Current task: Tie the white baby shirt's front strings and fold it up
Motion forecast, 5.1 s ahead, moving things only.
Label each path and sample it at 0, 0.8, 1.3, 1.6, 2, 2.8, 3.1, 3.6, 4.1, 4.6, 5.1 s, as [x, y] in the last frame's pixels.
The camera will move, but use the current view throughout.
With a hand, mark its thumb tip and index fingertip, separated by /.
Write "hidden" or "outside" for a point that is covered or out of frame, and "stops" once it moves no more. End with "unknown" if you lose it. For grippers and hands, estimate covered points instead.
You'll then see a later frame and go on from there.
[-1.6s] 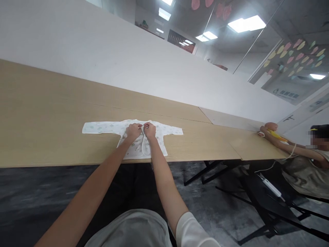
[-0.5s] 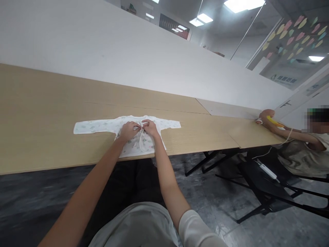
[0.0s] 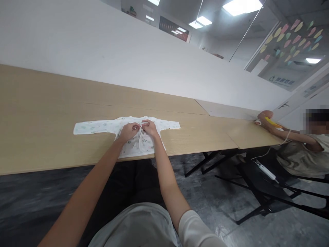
left hand: [139, 128]/[141, 128] [138, 127]/[139, 126] [138, 129]/[139, 126] [136, 129]/[139, 129] [134, 133]/[137, 135] [139, 137]/[141, 137] stops
right hand: [143, 128]/[141, 122] [141, 129]/[141, 126] [143, 129]/[142, 125] [143, 130]/[141, 126] [137, 134]/[140, 135] [145, 137]/[142, 134] [144, 137]/[142, 133] [143, 138]/[141, 135] [141, 138]/[140, 135] [143, 138]/[141, 134] [144, 138]/[141, 135]

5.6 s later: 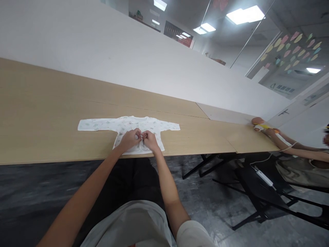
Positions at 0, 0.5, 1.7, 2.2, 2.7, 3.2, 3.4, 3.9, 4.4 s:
left hand: [140, 138]/[140, 136] [140, 138]/[140, 136] [139, 138]/[140, 136] [139, 138]/[141, 135] [138, 131]/[140, 133] [142, 132]/[139, 134] [141, 131]/[140, 133] [143, 137]/[143, 139] [141, 139]/[142, 141]
right hand: [144, 137]/[141, 136] [144, 138]/[143, 138] [144, 138]/[144, 136] [144, 137]/[144, 134] [138, 147]/[140, 147] [140, 149]/[140, 152] stops

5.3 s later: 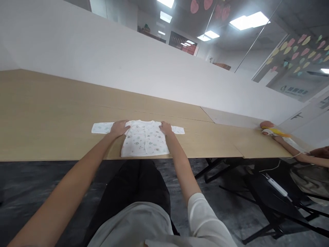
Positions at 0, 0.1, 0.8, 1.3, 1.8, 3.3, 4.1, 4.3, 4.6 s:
white patterned baby shirt: [145, 137] [144, 138] [147, 103] [144, 130] stops
left hand: [129, 126]/[128, 121] [128, 127]/[128, 122] [120, 99]/[120, 99] [108, 132]/[111, 133] [103, 133]/[104, 129] stops
right hand: [160, 127]/[160, 125] [162, 128]/[161, 126] [176, 103]/[173, 102] [175, 135]/[170, 132] [184, 136]/[182, 133] [186, 138]/[190, 131] [182, 131]/[180, 130] [168, 122]/[167, 121] [142, 131]/[140, 131]

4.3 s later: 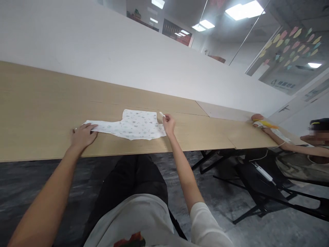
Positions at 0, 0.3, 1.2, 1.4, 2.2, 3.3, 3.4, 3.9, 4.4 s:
left hand: [96, 128]/[95, 126] [96, 128]/[96, 126] [97, 129]/[96, 126] [96, 129]/[96, 126] [88, 127]/[81, 124] [138, 131]/[141, 125] [132, 133]/[135, 128] [122, 134]/[126, 132] [122, 135]/[127, 133]
right hand: [164, 117]/[162, 115] [137, 127]/[135, 126] [134, 131]/[131, 129] [133, 132]/[130, 131] [129, 131]/[129, 135] [143, 125]/[146, 121] [143, 127]/[144, 122] [146, 129]/[144, 126] [146, 133]/[145, 127]

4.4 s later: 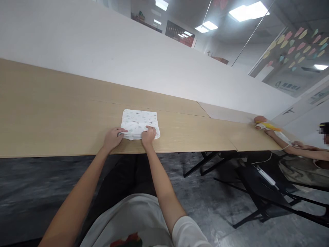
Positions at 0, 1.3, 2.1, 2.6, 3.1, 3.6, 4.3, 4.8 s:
white patterned baby shirt: [140, 125] [139, 124] [140, 136] [141, 129] [139, 131] [140, 128] stops
left hand: [122, 134]/[127, 132] [121, 132]/[124, 133] [118, 144]/[124, 141] [124, 123]/[125, 126] [125, 128]/[122, 120] [126, 124]/[121, 119] [123, 125]/[121, 124] [123, 124]/[121, 125]
right hand: [147, 133]/[146, 127] [161, 133]/[154, 132] [165, 142]/[159, 142] [161, 125]/[159, 124] [159, 130]/[158, 126] [161, 128]/[159, 126] stops

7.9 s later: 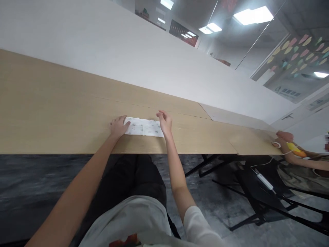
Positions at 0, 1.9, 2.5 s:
white patterned baby shirt: [144, 127] [147, 133] [141, 132]
left hand: [128, 123]/[127, 117] [124, 121]/[120, 118] [101, 116]/[96, 116]
right hand: [159, 114]/[157, 111] [167, 120]/[172, 122] [170, 120]/[172, 120]

